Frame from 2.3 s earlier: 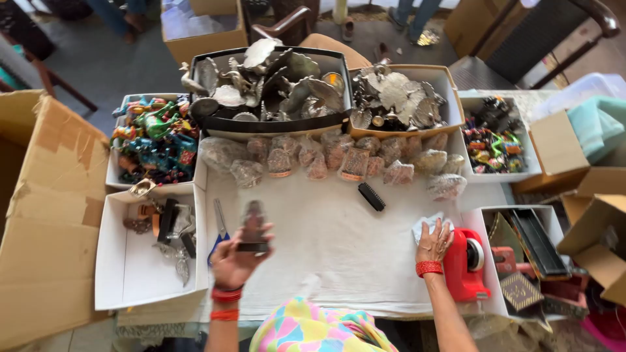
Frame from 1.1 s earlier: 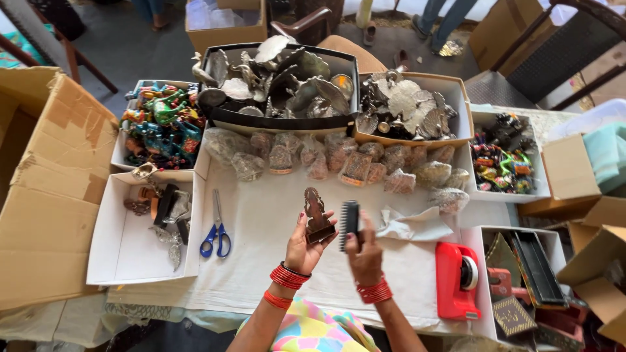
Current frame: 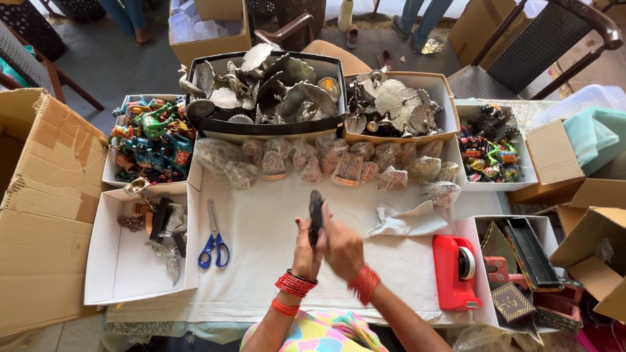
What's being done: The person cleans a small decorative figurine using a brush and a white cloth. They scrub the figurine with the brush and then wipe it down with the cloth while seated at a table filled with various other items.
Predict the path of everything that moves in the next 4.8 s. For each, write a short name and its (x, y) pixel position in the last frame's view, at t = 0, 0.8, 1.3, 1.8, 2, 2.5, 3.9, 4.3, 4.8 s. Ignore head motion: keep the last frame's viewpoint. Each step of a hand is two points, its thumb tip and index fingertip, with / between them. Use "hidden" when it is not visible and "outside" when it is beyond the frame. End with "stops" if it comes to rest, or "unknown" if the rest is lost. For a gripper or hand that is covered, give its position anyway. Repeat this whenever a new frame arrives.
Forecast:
small copper-colored figurine: (315, 215) (302, 212) (305, 212) (309, 211) (325, 227) (319, 223) (316, 218) (319, 223) (310, 213)
black scrub brush: (315, 219) (308, 232) (310, 235) (312, 227) (330, 201) (326, 210) (320, 227) (330, 213) (316, 224)
left hand: (297, 222)/(322, 213) (287, 219)/(306, 207) (292, 220)/(310, 211) (297, 223)/(317, 219) (307, 226)/(329, 218) (303, 225)/(325, 221) (302, 223)/(324, 222) (303, 225)/(323, 224) (298, 223)/(313, 215)
right hand: (321, 234)/(324, 208) (320, 243)/(324, 216) (319, 246)/(324, 219) (315, 243)/(320, 218) (333, 211)/(343, 185) (334, 216)/(341, 192) (327, 239)/(334, 214) (333, 226)/(342, 200) (323, 240)/(332, 213)

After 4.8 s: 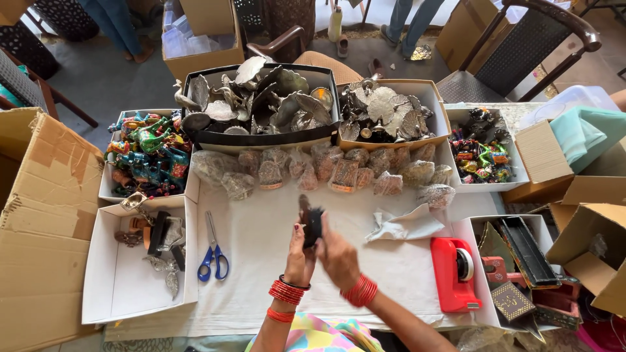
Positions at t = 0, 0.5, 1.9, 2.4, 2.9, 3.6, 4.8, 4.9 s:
small copper-colored figurine: (306, 216) (291, 223) (288, 223) (288, 222) (288, 221) (284, 223) (297, 226) (296, 225)
black scrub brush: (313, 227) (302, 248) (309, 248) (306, 244) (310, 232) (308, 257) (319, 224) (321, 221)
left hand: (295, 227)/(310, 218) (281, 228)/(291, 218) (290, 232)/(283, 219) (288, 231)/(285, 217) (286, 229)/(285, 218) (285, 232)/(280, 219) (294, 233)/(293, 222) (292, 233)/(292, 223)
right hand: (321, 242)/(328, 215) (309, 263)/(314, 232) (313, 256)/(318, 228) (311, 258)/(312, 228) (319, 250)/(312, 222) (316, 261)/(314, 233) (322, 234)/(329, 208) (327, 225)/(333, 202)

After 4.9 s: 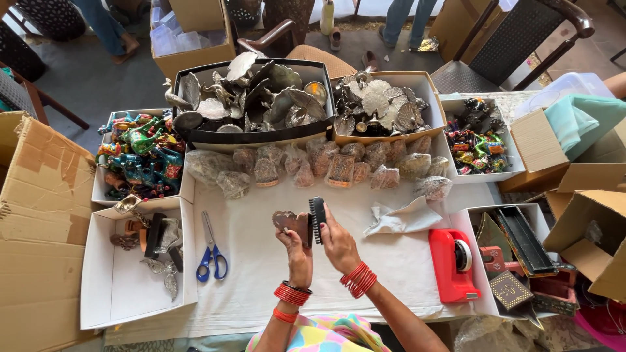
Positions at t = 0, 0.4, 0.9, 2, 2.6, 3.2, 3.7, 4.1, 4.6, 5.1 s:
small copper-colored figurine: (292, 225) (284, 225) (295, 229) (299, 229) (309, 230) (319, 228) (322, 225) (319, 221) stops
black scrub brush: (318, 220) (315, 226) (305, 239) (303, 248) (309, 229) (301, 225) stops
left hand: (289, 233)/(288, 222) (285, 225)/(283, 218) (281, 224)/(299, 217) (262, 229)/(298, 216) (277, 225)/(308, 216) (284, 225)/(314, 220) (285, 217)/(314, 217) (282, 213)/(313, 212) stops
right hand: (324, 224)/(329, 201) (323, 233)/(313, 222) (316, 246)/(309, 230) (315, 260)/(310, 241) (318, 246)/(314, 228) (315, 243)/(308, 223) (314, 240)/(311, 221) stops

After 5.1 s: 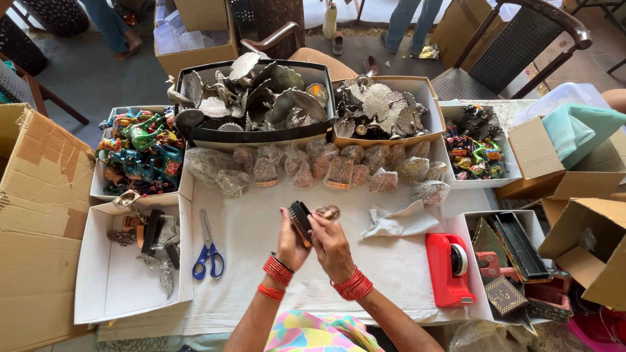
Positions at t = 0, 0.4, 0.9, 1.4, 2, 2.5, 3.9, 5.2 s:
small copper-colored figurine: (316, 219) (322, 222) (322, 225) (321, 223) (308, 215) (306, 220) (311, 224) (303, 227)
black scrub brush: (301, 219) (307, 215) (308, 220) (308, 217) (301, 223) (308, 220) (313, 212) (310, 228)
left hand: (281, 209)/(310, 208) (287, 210)/(312, 210) (289, 215)/(313, 214) (287, 210)/(317, 210) (274, 204)/(305, 201) (281, 210)/(305, 206) (285, 217)/(306, 215) (278, 223)/(300, 216)
right hand: (313, 234)/(312, 216) (317, 230)/(316, 211) (319, 232)/(318, 215) (318, 232)/(318, 215) (314, 239)/(312, 221) (318, 238)/(315, 220) (319, 229)/(315, 212) (317, 246)/(315, 231)

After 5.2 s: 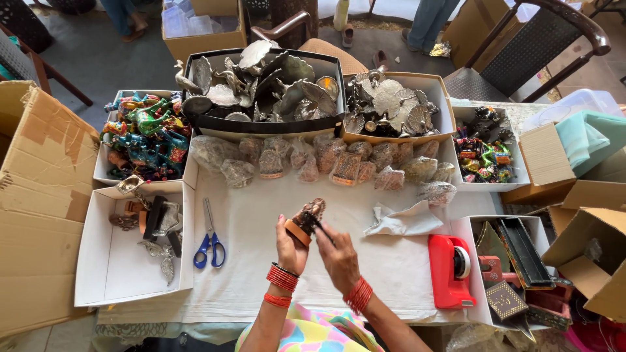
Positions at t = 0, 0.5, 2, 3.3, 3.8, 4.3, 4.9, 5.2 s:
black scrub brush: (314, 223) (313, 217) (314, 213) (312, 212) (301, 225) (299, 223) (307, 207) (304, 206)
right hand: (320, 241)/(318, 226) (321, 236)/(320, 221) (319, 231)/(321, 218) (317, 230)/(324, 209) (308, 243)/(313, 221) (307, 242)/(313, 222) (313, 226)/(318, 206) (312, 226)/(315, 205)

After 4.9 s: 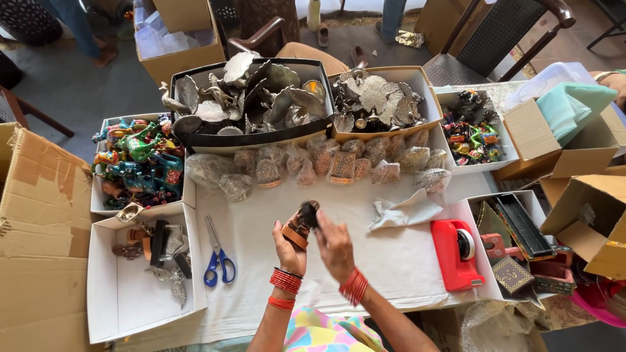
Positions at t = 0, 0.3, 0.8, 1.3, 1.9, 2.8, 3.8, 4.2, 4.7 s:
small copper-colored figurine: (299, 227) (301, 221) (303, 222) (322, 212) (329, 206) (320, 201) (324, 200) (316, 188) (309, 187)
black scrub brush: (309, 214) (306, 214) (304, 226) (325, 216) (339, 185) (324, 195) (325, 193) (319, 190) (313, 184)
left hand: (276, 223)/(297, 211) (278, 220)/(298, 210) (280, 224)/(300, 212) (298, 208)/(320, 201) (305, 200)/(327, 193) (297, 196)/(319, 191) (302, 192)/(325, 189) (294, 178)/(317, 175) (289, 171)/(314, 168)
right hand: (317, 231)/(319, 211) (317, 232)/(317, 211) (320, 239)/(315, 220) (335, 230)/(335, 210) (344, 202)/(348, 184) (334, 208)/(334, 188) (335, 204)/(335, 186) (329, 202)/(332, 184) (326, 197)/(326, 180)

